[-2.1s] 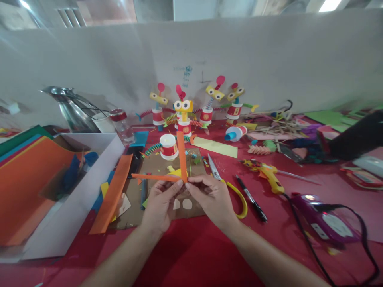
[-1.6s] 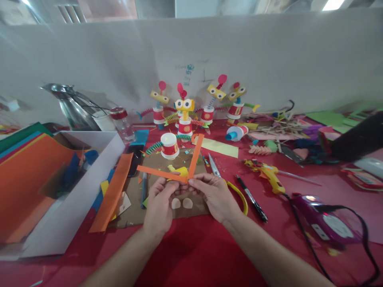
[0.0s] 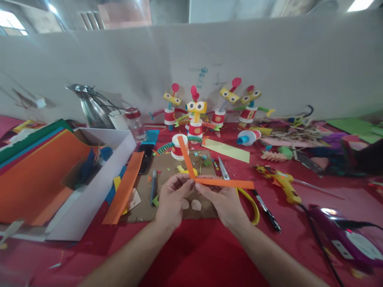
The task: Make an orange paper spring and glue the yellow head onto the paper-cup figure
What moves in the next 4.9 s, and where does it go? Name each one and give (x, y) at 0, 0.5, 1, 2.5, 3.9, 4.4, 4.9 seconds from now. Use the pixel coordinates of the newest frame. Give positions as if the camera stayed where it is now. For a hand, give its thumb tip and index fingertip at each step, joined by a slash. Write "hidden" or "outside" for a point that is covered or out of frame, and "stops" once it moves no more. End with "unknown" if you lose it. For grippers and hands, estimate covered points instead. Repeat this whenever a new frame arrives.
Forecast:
orange paper strips folded into a spring: (196, 179) (197, 184) (194, 182) (181, 188) (186, 189) (186, 190) (185, 192)
left hand: (196, 180)/(192, 177) (200, 185)/(198, 187) (197, 182)/(196, 185) (182, 191)/(184, 189) (186, 192)/(185, 190) stops
right hand: (196, 184)/(197, 180) (199, 188)/(198, 187) (196, 183)/(197, 188) (183, 194)/(181, 190) (188, 192)/(190, 191) (187, 193)/(189, 192) (183, 195)/(183, 188)

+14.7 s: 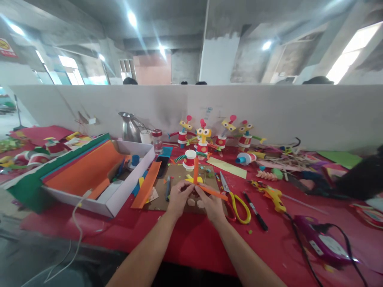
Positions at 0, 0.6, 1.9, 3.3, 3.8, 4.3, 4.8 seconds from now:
right hand: (195, 187)/(194, 184) (198, 185)/(197, 187) (198, 187)/(199, 190) stops

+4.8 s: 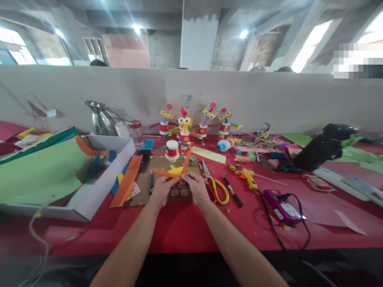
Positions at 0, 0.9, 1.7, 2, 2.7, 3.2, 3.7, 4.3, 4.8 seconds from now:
orange paper strips folded into a spring: (181, 176) (191, 168) (180, 175) (178, 175) (177, 176) (179, 176) (180, 178) (179, 175) (178, 175)
left hand: (181, 178)/(180, 180) (180, 177)/(179, 178) (179, 177)/(178, 176) (178, 177)/(174, 172) (178, 177)/(177, 174) (179, 178)/(178, 175) (180, 177)/(180, 178) (178, 175)/(178, 176) (179, 176)/(177, 177)
right hand: (182, 174)/(182, 179) (188, 170)/(188, 174) (178, 177)/(180, 179) (176, 177)/(177, 179) (179, 177)/(179, 178) (179, 177)/(178, 178) (178, 180)/(176, 181) (179, 176)/(179, 179) (179, 177)/(179, 180)

